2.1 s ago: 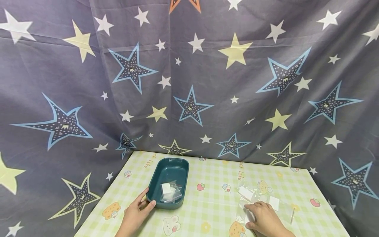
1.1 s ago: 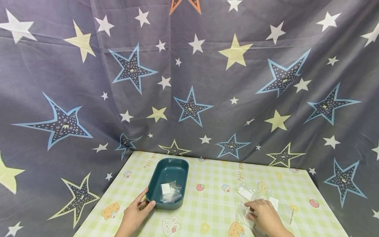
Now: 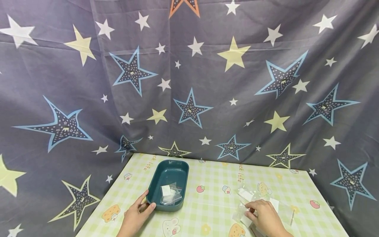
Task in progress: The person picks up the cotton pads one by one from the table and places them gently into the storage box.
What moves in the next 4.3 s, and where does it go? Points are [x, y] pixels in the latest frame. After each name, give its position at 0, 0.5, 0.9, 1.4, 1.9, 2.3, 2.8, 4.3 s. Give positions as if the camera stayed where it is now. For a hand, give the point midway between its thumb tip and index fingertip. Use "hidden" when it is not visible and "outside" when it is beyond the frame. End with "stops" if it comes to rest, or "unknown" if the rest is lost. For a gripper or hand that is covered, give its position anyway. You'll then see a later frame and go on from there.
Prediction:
cotton pad in clear bag: [244, 218] [243, 218] [242, 218] [239, 214] [236, 212] [232, 208] [223, 205] [196, 190]
right hand: [239, 210] [239, 210] [238, 209] [236, 205] [234, 203] [230, 199] [221, 197] [195, 184]

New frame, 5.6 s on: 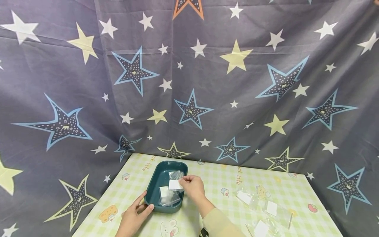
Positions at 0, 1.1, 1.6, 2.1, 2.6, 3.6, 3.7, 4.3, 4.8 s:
cotton pad in clear bag: [175, 182] [164, 196] stops
right hand: [176, 178] [170, 181] [174, 182] [188, 185] [204, 193] [257, 209] [265, 209] [257, 222] [254, 226]

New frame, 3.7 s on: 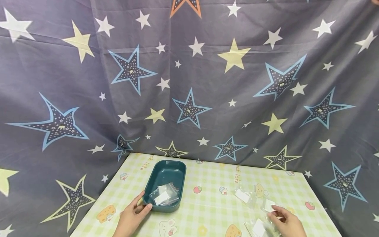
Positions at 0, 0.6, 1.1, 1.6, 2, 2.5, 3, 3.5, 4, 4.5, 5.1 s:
cotton pad in clear bag: [259, 228] [259, 228] [258, 227] [258, 227] [258, 227] [255, 226] [247, 229] [246, 230] [241, 220] [216, 199] [181, 186]
right hand: [263, 207] [255, 220] [252, 224] [253, 224] [254, 224] [249, 223] [239, 225] [242, 227] [238, 211] [215, 192] [182, 183]

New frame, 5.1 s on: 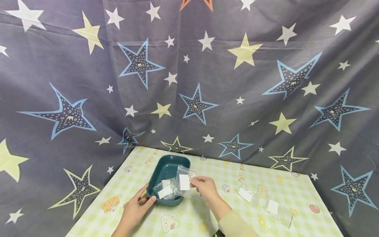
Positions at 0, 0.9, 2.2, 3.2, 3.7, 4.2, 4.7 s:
cotton pad in clear bag: [185, 182] [175, 186] stops
cotton pad in clear zip bag: [274, 207] [274, 207] [274, 207] [273, 206] [271, 212] [255, 205] [249, 202]
right hand: [186, 179] [194, 187] [277, 203] [267, 203] [269, 206] [254, 199] [247, 196]

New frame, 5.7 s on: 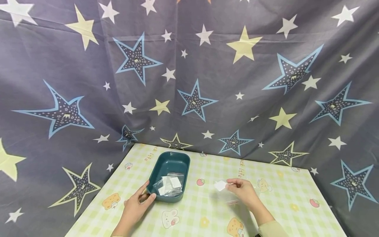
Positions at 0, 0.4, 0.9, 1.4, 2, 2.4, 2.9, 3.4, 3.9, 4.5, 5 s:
cotton pad in clear zip bag: [222, 188] [213, 185] [201, 179] [191, 175] [179, 172] [175, 172] [172, 178] stops
right hand: [221, 182] [212, 179] [200, 174] [191, 171] [180, 170] [176, 171] [175, 172] [180, 176] [198, 184] [235, 196] [246, 194]

